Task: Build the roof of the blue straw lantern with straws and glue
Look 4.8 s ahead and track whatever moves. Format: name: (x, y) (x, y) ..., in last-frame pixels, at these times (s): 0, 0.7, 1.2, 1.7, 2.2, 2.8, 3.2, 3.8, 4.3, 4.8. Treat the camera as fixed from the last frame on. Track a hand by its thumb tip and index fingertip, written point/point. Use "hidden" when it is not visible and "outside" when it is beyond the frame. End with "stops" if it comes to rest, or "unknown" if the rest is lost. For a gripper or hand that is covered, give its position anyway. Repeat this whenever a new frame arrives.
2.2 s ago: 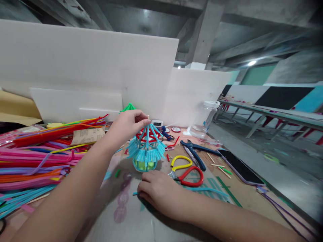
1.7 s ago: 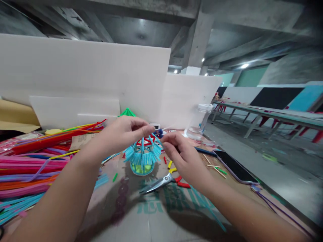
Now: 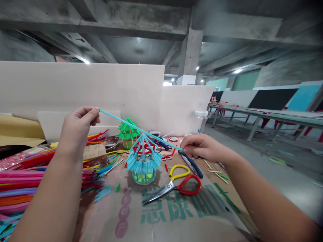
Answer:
long blue straw: (141, 130) (163, 155) (159, 162) (160, 144) (154, 138) (163, 164) (172, 163) (171, 171) (168, 171) (163, 164)
left hand: (102, 110)/(100, 114) (150, 136)/(146, 141) (148, 130)/(144, 134) (126, 116)/(124, 119) (126, 116)/(124, 119) (155, 137)/(151, 140) (153, 136)/(148, 141) (143, 128)/(144, 127) (147, 132)/(146, 134) (147, 133)/(147, 134)
right hand: (182, 151)/(182, 153) (166, 155)/(157, 151) (156, 164)/(153, 169) (165, 152)/(165, 158) (178, 153)/(181, 158) (157, 155)/(153, 162) (160, 149)/(160, 155) (156, 154)/(160, 157) (155, 154)/(160, 157) (153, 147)/(155, 148)

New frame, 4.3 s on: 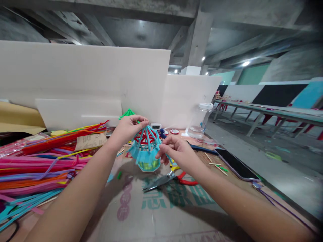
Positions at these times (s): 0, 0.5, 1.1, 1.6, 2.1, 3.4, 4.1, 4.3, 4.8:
long blue straw: (171, 161) (166, 154) (168, 157) (169, 158) (172, 152) (156, 139) (156, 139) (156, 139) (167, 165)
right hand: (158, 145)/(163, 148) (155, 137)/(158, 138) (157, 140)/(162, 142) (158, 138)/(162, 140) (160, 137)/(164, 138) (156, 143)/(158, 144) (156, 144)/(158, 144) (155, 143)/(158, 144) (153, 145)/(154, 146)

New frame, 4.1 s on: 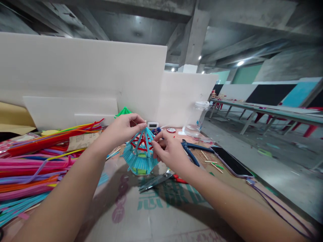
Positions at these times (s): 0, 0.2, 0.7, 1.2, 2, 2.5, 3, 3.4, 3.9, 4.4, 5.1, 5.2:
long blue straw: (152, 138) (153, 138) (163, 164) (156, 161) (160, 154) (164, 169) (161, 168) (172, 175) (163, 185) (182, 191) (179, 192) (179, 189)
left hand: (148, 124)/(146, 127) (149, 125)/(145, 127) (147, 127)/(143, 127) (144, 125)/(143, 124) (152, 126)/(148, 127) (151, 121)/(145, 123) (145, 116)/(139, 117) (142, 113)/(135, 115) (143, 115)/(137, 118) (153, 128)/(148, 130) (145, 121)/(144, 122) (145, 123)/(145, 124)
right hand: (152, 143)/(154, 143) (152, 142)/(154, 143) (149, 144)/(150, 145) (148, 148)/(149, 149) (152, 140)/(154, 142) (150, 145)/(154, 147) (151, 142)/(155, 141) (148, 148)/(152, 148) (147, 155)/(151, 156) (148, 148)/(150, 152) (149, 144)/(153, 147) (150, 144)/(154, 146)

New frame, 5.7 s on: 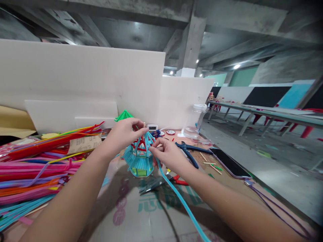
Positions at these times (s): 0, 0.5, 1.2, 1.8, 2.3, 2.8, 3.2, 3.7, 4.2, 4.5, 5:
long blue straw: (177, 192) (148, 192) (150, 189) (152, 185) (67, 128) (54, 140) stops
long blue straw: hidden hidden hidden hidden hidden (36, 203) (19, 213) (86, 172) (179, 163) (179, 178) (187, 185)
left hand: (148, 129)/(144, 131) (146, 128)/(142, 130) (145, 127)/(143, 128) (155, 131)/(156, 138) (40, 118)/(44, 112) (51, 177)/(64, 160) (54, 169)/(63, 159) (119, 143)/(122, 144) (152, 118)/(148, 125) (144, 123)/(142, 125) (145, 125)/(144, 127)
right hand: (149, 148)/(153, 151) (145, 152)/(148, 155) (148, 152)/(148, 156) (148, 154)/(148, 155) (93, 180)/(90, 181) (84, 181)/(83, 183) (78, 186)/(76, 186) (142, 132)/(145, 133) (167, 129)/(166, 135) (155, 143)/(155, 143) (153, 144)/(155, 144)

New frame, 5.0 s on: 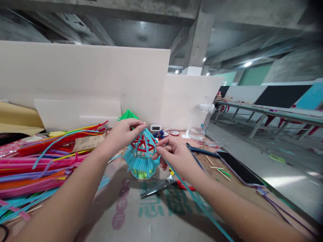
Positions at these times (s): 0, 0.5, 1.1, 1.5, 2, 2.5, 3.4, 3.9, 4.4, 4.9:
long blue straw: (192, 194) (175, 192) (192, 182) (191, 187) stops
dark blue hot glue gun: (163, 135) (163, 135) (163, 135) (163, 135) (159, 136) (179, 116) (170, 136) stops
right hand: (156, 146)/(158, 146) (154, 149)/(157, 150) (167, 140)/(167, 138) (170, 145)/(172, 145) (160, 143)/(161, 140) (173, 124)/(171, 125) (162, 143)/(163, 141) (162, 143)/(162, 135) (162, 143)/(163, 139) (164, 142)/(164, 141)

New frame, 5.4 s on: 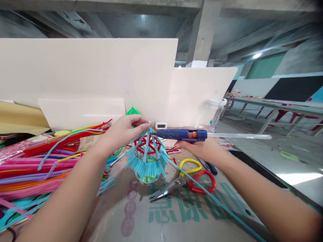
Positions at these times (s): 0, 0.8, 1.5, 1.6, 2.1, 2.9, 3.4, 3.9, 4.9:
dark blue hot glue gun: (185, 135) (183, 137) (185, 136) (184, 136) (183, 138) (183, 140) (181, 144) (182, 147) (183, 147)
right hand: (174, 144)/(173, 140) (176, 148)/(172, 139) (176, 146)/(173, 139) (175, 146)/(173, 140) (174, 147)/(172, 142) (174, 152)/(172, 144) (173, 156)/(175, 151) (176, 161)/(179, 158) (176, 162)/(174, 151)

